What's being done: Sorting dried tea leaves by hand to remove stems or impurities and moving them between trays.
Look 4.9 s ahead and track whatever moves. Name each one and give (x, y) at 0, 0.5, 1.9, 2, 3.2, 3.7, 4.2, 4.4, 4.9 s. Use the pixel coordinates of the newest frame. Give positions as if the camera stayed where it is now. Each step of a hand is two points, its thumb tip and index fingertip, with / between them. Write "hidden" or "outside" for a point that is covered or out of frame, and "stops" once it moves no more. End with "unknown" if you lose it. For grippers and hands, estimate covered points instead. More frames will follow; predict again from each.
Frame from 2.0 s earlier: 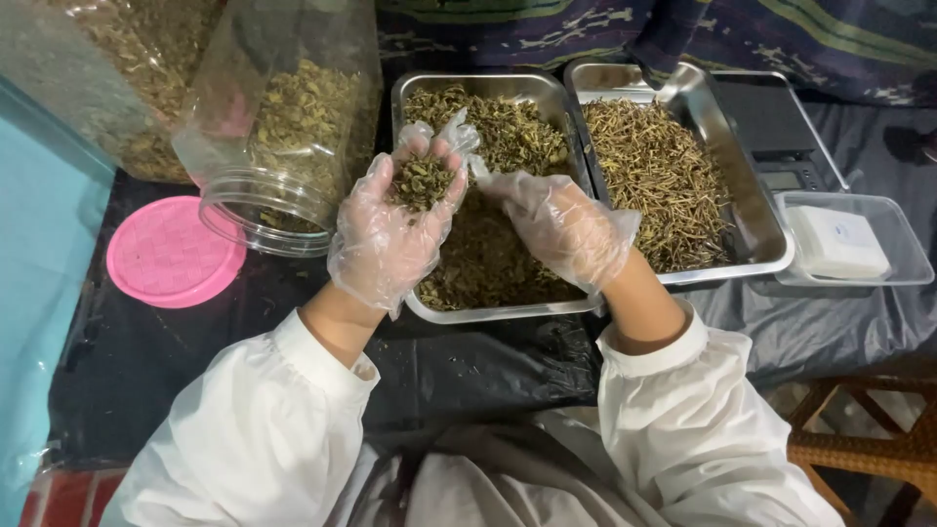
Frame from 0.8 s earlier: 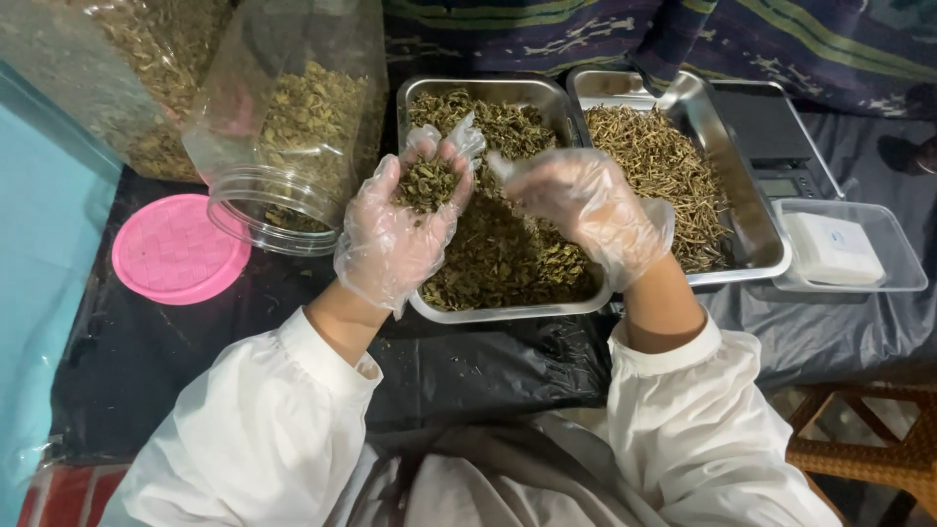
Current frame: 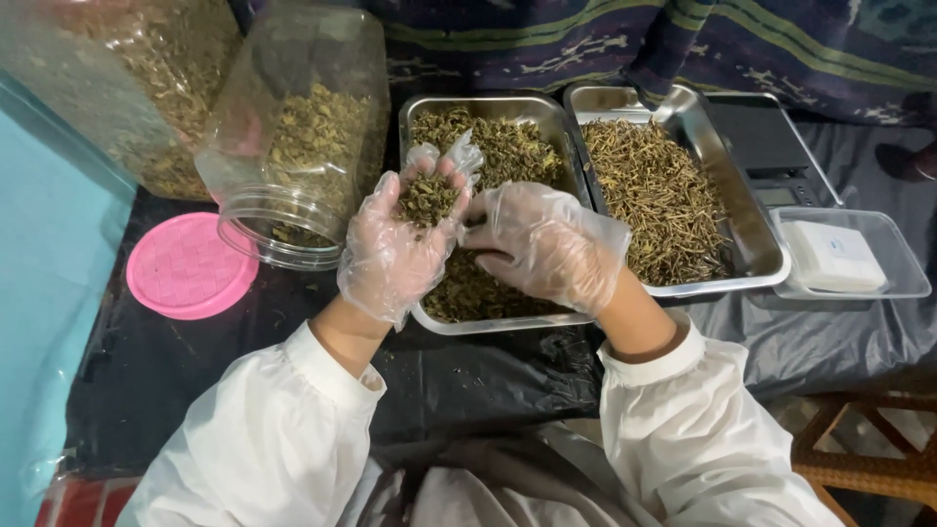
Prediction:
handful of dried tea leaves: (426, 199) (428, 200) (436, 200) (438, 200) (292, 308) hidden hidden hidden hidden
left hand: (392, 169)/(427, 162) (394, 170)/(427, 159) (404, 169)/(445, 151) (406, 168)/(444, 151) (276, 277)/(290, 265) (267, 124)/(288, 126) (337, 160)/(330, 134) (341, 193)/(338, 189) (341, 207)/(319, 203)
right hand: (483, 263)/(466, 247) (514, 212)/(505, 214) (550, 194)/(544, 192) (549, 205)/(544, 201) (485, 243)/(489, 209) (499, 236)/(473, 206) (483, 242)/(484, 207) (489, 239)/(483, 210) (492, 237)/(484, 208)

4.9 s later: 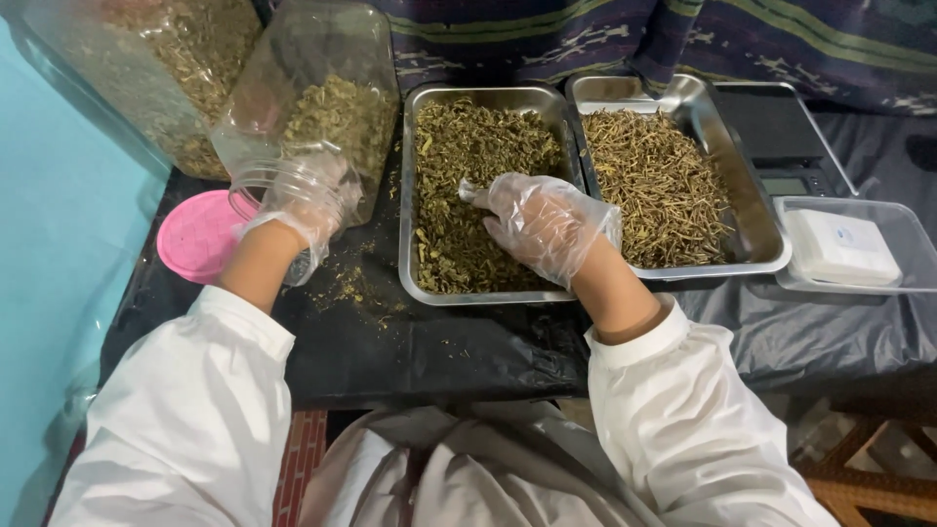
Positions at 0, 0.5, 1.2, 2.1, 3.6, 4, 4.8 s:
left hand: (349, 193)/(330, 189) (324, 135)/(338, 129) (237, 217)/(255, 198) (373, 163)/(419, 110) (386, 103)/(425, 87) (390, 103)/(420, 89) (391, 107)/(425, 95)
right hand: (484, 221)/(478, 194) (487, 220)/(481, 201) (483, 222)/(469, 192) (498, 182)/(495, 166) (491, 178)/(496, 191) (480, 194)/(505, 207) (455, 193)/(448, 208)

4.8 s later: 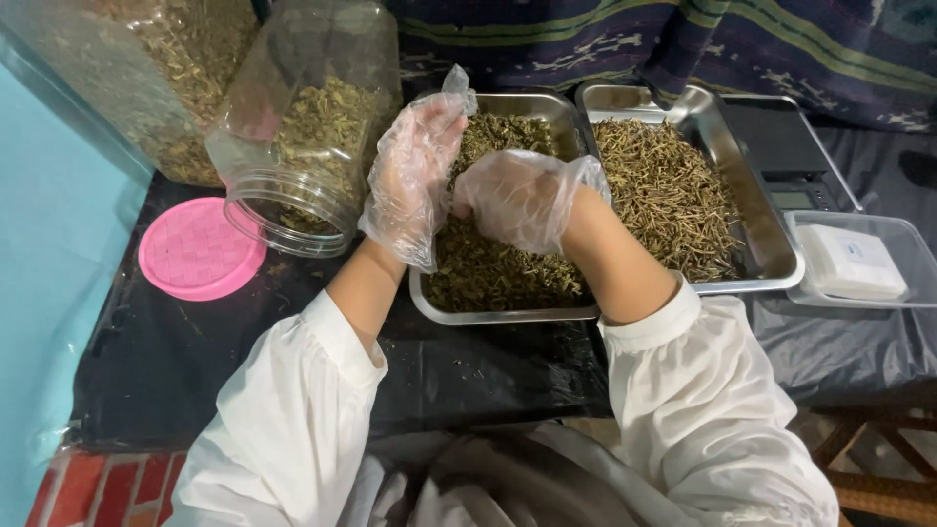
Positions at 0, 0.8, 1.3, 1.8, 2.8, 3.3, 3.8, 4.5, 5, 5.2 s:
handful of dried tea leaves: hidden hidden hidden (527, 152) (505, 138) (452, 172) (435, 166) stops
left hand: (409, 114)/(443, 101) (412, 128)/(445, 117) (395, 125)/(429, 113) (405, 126)/(445, 115) (412, 125)/(469, 121) (413, 126)/(456, 120) (393, 130)/(433, 114) (396, 125)/(438, 112) stops
right hand: (477, 206)/(467, 221) (495, 152)/(477, 166) (514, 184)/(484, 187) (514, 157)/(500, 146) (511, 128)/(488, 123) (490, 140)/(477, 150) (461, 215)/(451, 220) (516, 181)/(496, 161) (491, 210)/(480, 192) (508, 191)/(500, 174)

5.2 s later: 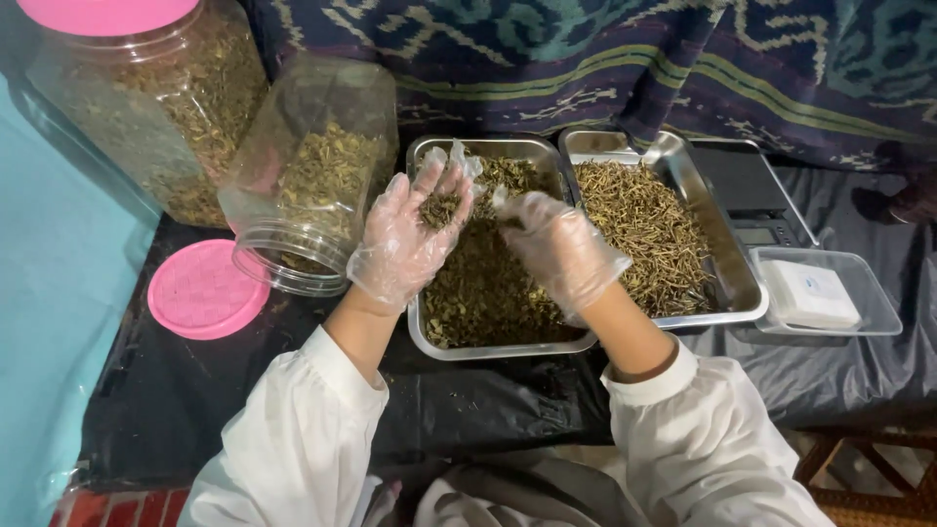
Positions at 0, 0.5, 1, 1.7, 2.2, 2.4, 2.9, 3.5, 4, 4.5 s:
handful of dried tea leaves: (439, 209) (439, 210) (441, 211) (457, 223) (455, 222) (444, 215) stops
left hand: (396, 174)/(437, 160) (401, 173)/(439, 162) (399, 172)/(440, 161) (420, 181)/(463, 169) (430, 188)/(464, 176) (419, 183)/(449, 167) (406, 180)/(439, 161) stops
right hand: (502, 233)/(494, 218) (504, 211)/(503, 200) (512, 287)/(483, 248) (499, 211)/(494, 193) (503, 196)/(492, 169) (511, 209)/(498, 184) (521, 243)/(502, 225) (556, 225)/(546, 204) (536, 244)/(518, 234) (489, 281)/(471, 281)

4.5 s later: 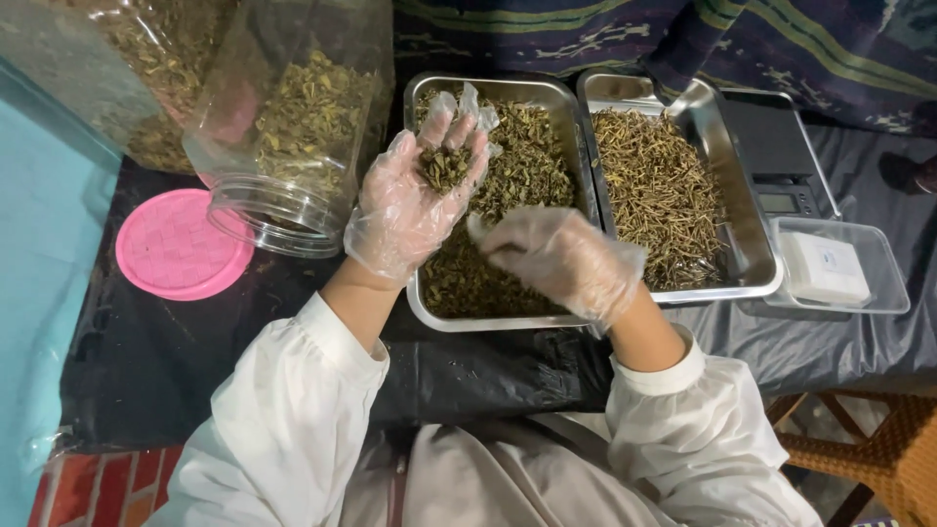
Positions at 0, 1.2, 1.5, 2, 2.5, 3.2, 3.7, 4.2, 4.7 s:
handful of dried tea leaves: (444, 167) (458, 173) (459, 166) (429, 149) (430, 148) (431, 149) (427, 152) (432, 152) (431, 159)
left hand: (401, 131)/(443, 108) (415, 123)/(470, 118) (423, 123)/(463, 116) (395, 121)/(428, 97) (395, 122)/(430, 101) stops
right hand: (496, 248)/(476, 247) (461, 157)/(449, 140) (516, 115)/(494, 108) (552, 195)/(501, 175) (546, 162)/(535, 148) (566, 146)/(559, 148) (511, 147)/(510, 139) (487, 148)/(488, 141) (444, 140)/(437, 115)

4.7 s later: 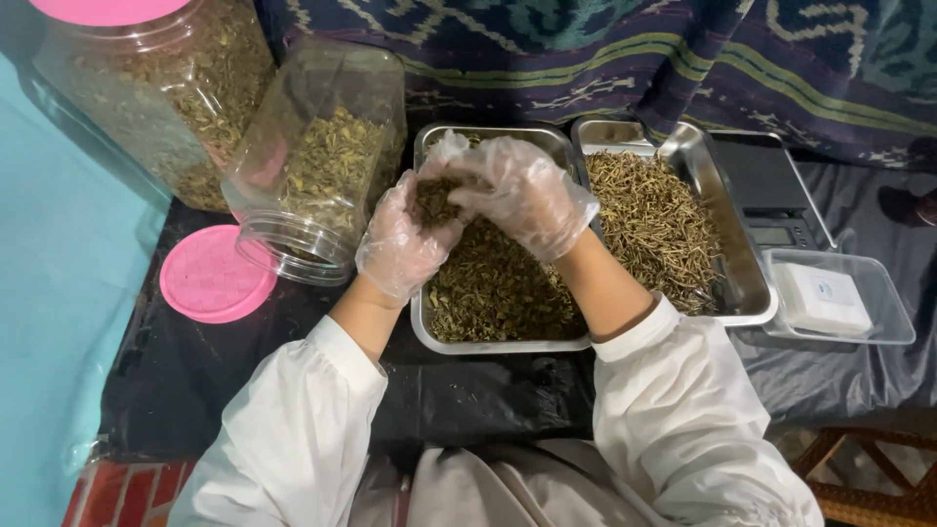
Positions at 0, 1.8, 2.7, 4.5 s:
left hand: (406, 168)/(438, 157) (330, 183)/(336, 124) (322, 225)/(310, 177) (419, 87)/(444, 51)
right hand: (444, 186)/(439, 165) (485, 185)/(486, 176) (469, 190)/(471, 181) (508, 172)/(497, 161)

